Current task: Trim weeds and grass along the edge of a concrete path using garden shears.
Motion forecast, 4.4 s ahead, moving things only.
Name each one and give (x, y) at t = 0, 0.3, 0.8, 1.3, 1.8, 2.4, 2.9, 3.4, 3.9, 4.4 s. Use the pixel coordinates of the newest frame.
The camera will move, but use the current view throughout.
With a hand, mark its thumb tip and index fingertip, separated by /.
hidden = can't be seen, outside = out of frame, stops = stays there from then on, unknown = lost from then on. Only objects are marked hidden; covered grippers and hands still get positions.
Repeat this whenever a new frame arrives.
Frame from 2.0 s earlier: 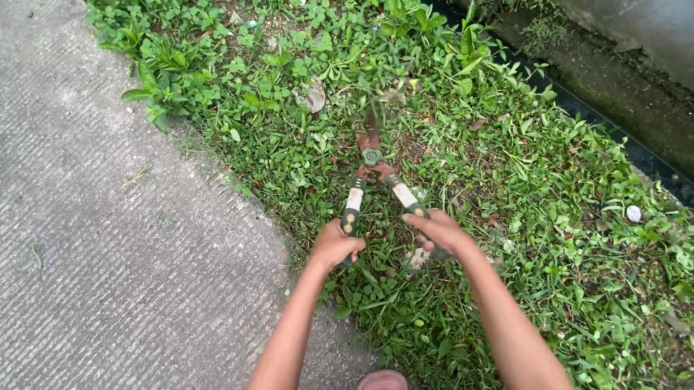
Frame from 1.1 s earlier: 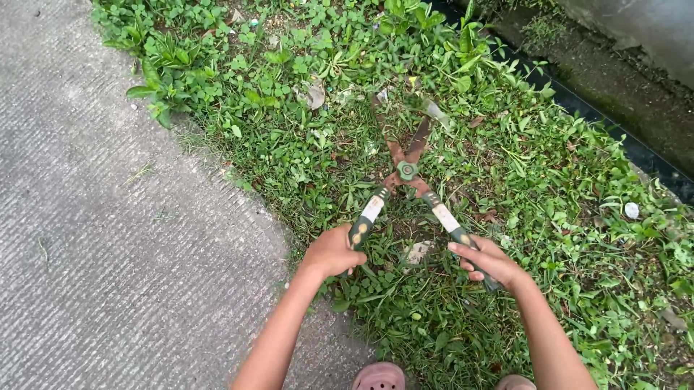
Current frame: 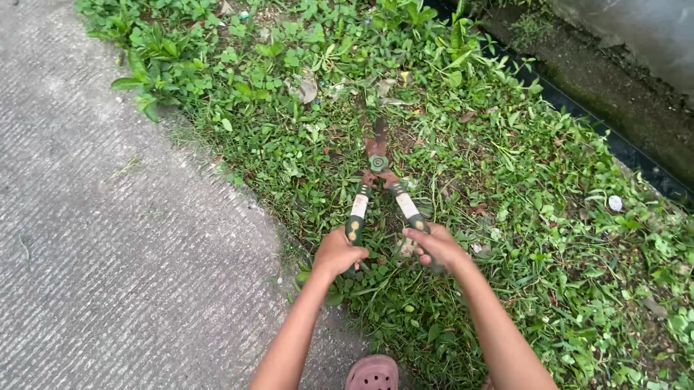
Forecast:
rusty garden shears with green handles: (377, 164) (379, 163) (357, 183) (331, 171) (340, 171) (337, 168) (340, 182) (328, 193) (327, 185) (337, 193)
left hand: (366, 255)/(356, 246) (368, 257)/(360, 245) (328, 288)/(320, 276) (303, 262)/(295, 253) (356, 261)/(344, 252) (351, 258)/(341, 247) (325, 289)/(318, 274) (306, 296)/(302, 276) (344, 286)/(333, 271) (318, 298)/(311, 285)
right hand: (405, 233)/(411, 234) (413, 238)/(418, 238) (417, 248)/(423, 246) (383, 227)/(390, 225) (368, 240)/(376, 242) (364, 237)/(374, 236) (405, 246)/(414, 238) (380, 259)/(386, 252) (358, 260)/(366, 257) (396, 258)/(403, 250)

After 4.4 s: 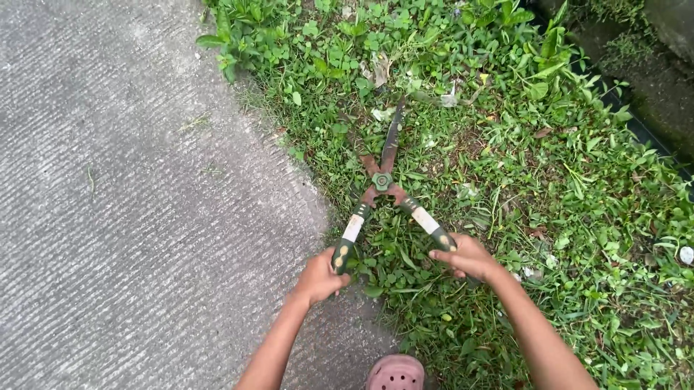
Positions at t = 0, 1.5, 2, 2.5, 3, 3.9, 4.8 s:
rusty garden shears with green handles: (382, 182) (353, 184) (388, 196) (383, 192) (372, 206) (371, 202) (369, 169)
left hand: (346, 281)/(340, 266) (363, 283)/(353, 266) (341, 286)/(337, 268) (376, 292)/(360, 275) (328, 299)/(324, 279) (325, 291)/(319, 272) (369, 266)/(358, 253)
right hand: (429, 257)/(437, 251) (383, 266)/(385, 257) (439, 274)/(440, 265) (407, 278)/(412, 264) (422, 283)/(423, 276) (421, 275)/(425, 267) (395, 256)/(395, 243)

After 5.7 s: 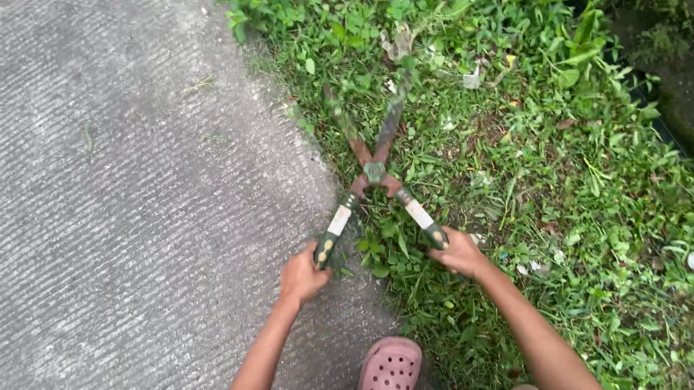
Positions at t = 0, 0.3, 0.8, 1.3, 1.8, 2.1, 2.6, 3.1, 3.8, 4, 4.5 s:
rusty garden shears with green handles: (374, 173) (348, 189) (346, 185) (345, 177) (353, 175) (330, 167) (332, 171) (340, 146) (337, 114) (343, 122) (346, 123)
left hand: (331, 272)/(322, 254) (311, 295)/(300, 279) (306, 282)/(297, 270) (353, 278)/(347, 264) (314, 263)/(310, 252) (334, 266)/(329, 262) (334, 280)/(328, 268) (295, 240)/(291, 234) (334, 197)/(325, 197) (334, 208)/(327, 207) (351, 213)/(342, 208)
right hand: (432, 253)/(430, 238) (419, 265)/(414, 250) (408, 256)/(409, 247) (384, 258)/(388, 256) (407, 243)/(414, 239) (371, 245)/(378, 243) (379, 255)/(383, 251) (406, 216)/(413, 210) (357, 195)/(363, 193) (383, 194)/(389, 188) (379, 199)/(385, 197)

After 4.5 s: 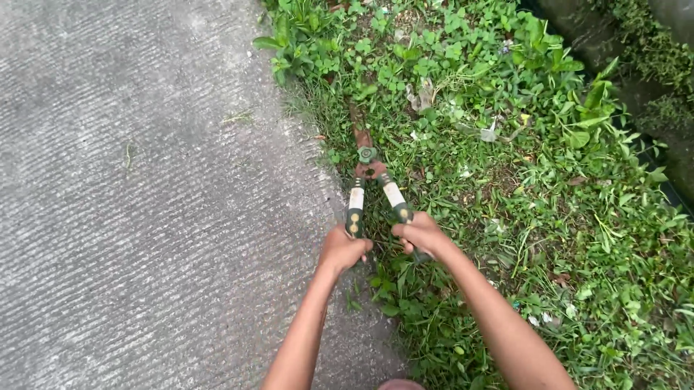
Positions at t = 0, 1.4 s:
rusty garden shears with green handles: (367, 156) (401, 133)
left hand: (367, 243)/(358, 237) (381, 219)/(373, 211)
right hand: (394, 230)/(400, 228) (423, 216)/(431, 211)

